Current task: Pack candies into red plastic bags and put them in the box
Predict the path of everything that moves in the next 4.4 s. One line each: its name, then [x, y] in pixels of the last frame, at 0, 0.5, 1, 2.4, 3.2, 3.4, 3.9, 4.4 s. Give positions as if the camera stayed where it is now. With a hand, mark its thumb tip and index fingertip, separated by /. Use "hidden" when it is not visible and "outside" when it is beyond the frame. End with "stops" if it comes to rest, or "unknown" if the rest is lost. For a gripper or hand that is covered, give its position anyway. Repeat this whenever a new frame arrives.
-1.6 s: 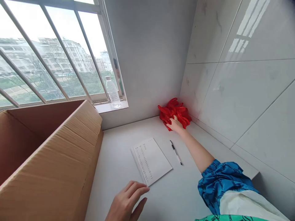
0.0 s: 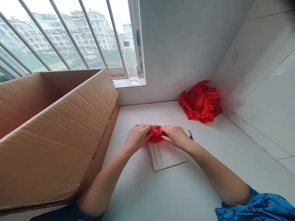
red plastic bag: [156, 133] [155, 132] [157, 129] [160, 136] [159, 138] [159, 137] [159, 140] [158, 141]
red candy packet with gold lettering: hidden hidden hidden hidden hidden [156, 139] [157, 130] [155, 131]
left hand: [151, 133]/[151, 135] [141, 123]/[142, 120] [136, 119]/[138, 120] [147, 140]/[144, 135] [145, 144]/[146, 133] [143, 143]/[144, 137] [152, 134]/[153, 123] [150, 125]/[147, 128]
right hand: [163, 135]/[164, 137] [178, 130]/[178, 133] [177, 123]/[181, 127] [166, 147]/[160, 130] [165, 142]/[163, 137] [158, 147]/[160, 145] [159, 133]/[153, 128] [157, 133]/[149, 133]

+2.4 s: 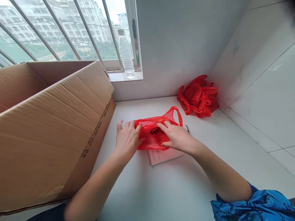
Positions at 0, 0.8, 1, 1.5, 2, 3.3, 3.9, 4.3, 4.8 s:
red plastic bag: [157, 131] [156, 134] [156, 133] [156, 136] [154, 137] stops
red candy packet with gold lettering: hidden hidden [152, 135] [153, 126] [151, 127] [157, 125] [156, 125] [157, 123] [152, 118]
left hand: [143, 136]/[140, 131] [142, 140]/[143, 129] [140, 139]/[141, 133] [149, 129]/[149, 118] [146, 120]/[144, 124] [148, 122]/[142, 129] [147, 119]/[143, 129] [152, 127]/[149, 135] [147, 121]/[144, 130]
right hand: [163, 143]/[157, 126] [161, 137]/[160, 133] [155, 143]/[156, 141] [156, 128]/[149, 123] [153, 129]/[145, 129] [165, 114]/[168, 123] [164, 115]/[167, 125] [165, 114]/[168, 123] [161, 117]/[161, 127]

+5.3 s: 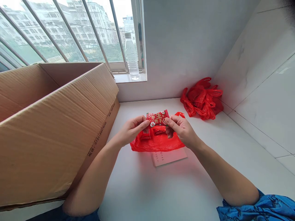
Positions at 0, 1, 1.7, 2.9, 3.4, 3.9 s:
red candy packet with gold lettering: [158, 118] [159, 128] [158, 127] [160, 131] [160, 131] [158, 127]
left hand: [150, 122]/[146, 131] [153, 123]/[149, 127] [149, 122]/[148, 125] [157, 127]/[154, 129] [157, 126]/[153, 130] [152, 122]/[149, 125]
right hand: [166, 119]/[169, 129] [166, 120]/[166, 124] [166, 121]/[165, 122] [163, 123]/[161, 131] [163, 123]/[163, 129] [167, 118]/[165, 123]

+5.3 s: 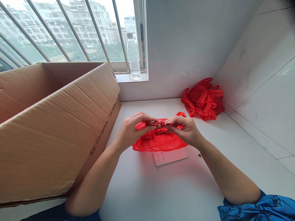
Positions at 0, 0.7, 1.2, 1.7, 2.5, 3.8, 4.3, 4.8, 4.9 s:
red candy packet with gold lettering: [159, 125] [159, 126] [161, 127] [163, 128] [161, 130] [166, 135] hidden hidden hidden
left hand: [155, 127]/[157, 122] [155, 121]/[154, 124] [156, 121]/[153, 126] [157, 121]/[154, 129] [155, 121]/[156, 126] [153, 126]/[154, 124] [156, 126]/[157, 124] [165, 134]/[164, 129] [164, 133]/[164, 130]
right hand: [167, 128]/[166, 129] [165, 123]/[167, 127] [166, 120]/[168, 125] [166, 121]/[169, 128] [163, 129]/[165, 130] [173, 133]/[174, 137] [166, 122]/[164, 130] stops

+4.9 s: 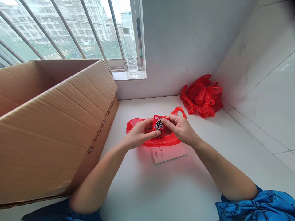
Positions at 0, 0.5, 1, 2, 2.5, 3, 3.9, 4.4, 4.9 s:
red candy packet with large black character: [159, 126] [159, 126] [167, 120] [169, 129] hidden hidden hidden hidden hidden
left hand: [162, 132]/[162, 128] [166, 137]/[162, 128] [151, 130]/[152, 128] [155, 138]/[156, 141] [161, 130]/[159, 133] [157, 133]/[157, 135] [153, 134]/[153, 137] [153, 134]/[154, 131] [157, 127]/[155, 130]
right hand: [163, 120]/[163, 128] [162, 120]/[162, 127] [171, 117]/[170, 122] [174, 130]/[173, 132] [165, 132]/[159, 125] [163, 134]/[163, 136] [164, 129]/[159, 127] [166, 130]/[162, 127] [163, 121]/[163, 128]

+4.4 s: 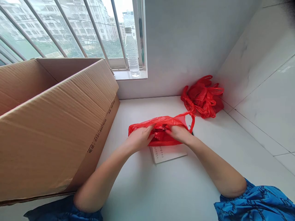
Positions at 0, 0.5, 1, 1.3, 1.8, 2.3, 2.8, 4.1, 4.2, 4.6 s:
red plastic bag: [160, 131] [162, 134] [163, 134] [163, 135] [163, 135] [163, 135] [164, 136] [162, 130] stops
small dark red candy with pale label: [161, 128] [162, 127] [161, 128] [160, 126] [160, 125] [159, 122] [158, 124] [160, 130] stops
left hand: [153, 134]/[155, 131] [158, 127]/[156, 130] [159, 127]/[157, 130] [157, 129]/[158, 126] [158, 128]/[158, 127] [158, 123]/[160, 126] [153, 117]/[155, 127] [143, 121]/[146, 119] [141, 120]/[144, 118] [133, 126]/[135, 127]
right hand: [166, 130]/[163, 127] [164, 121]/[163, 128] [163, 129]/[161, 129] [164, 127]/[160, 126] [164, 127]/[160, 126] [167, 119]/[159, 118] [163, 127]/[159, 125] [183, 113]/[179, 113] [190, 109]/[188, 107] [191, 118]/[196, 116]

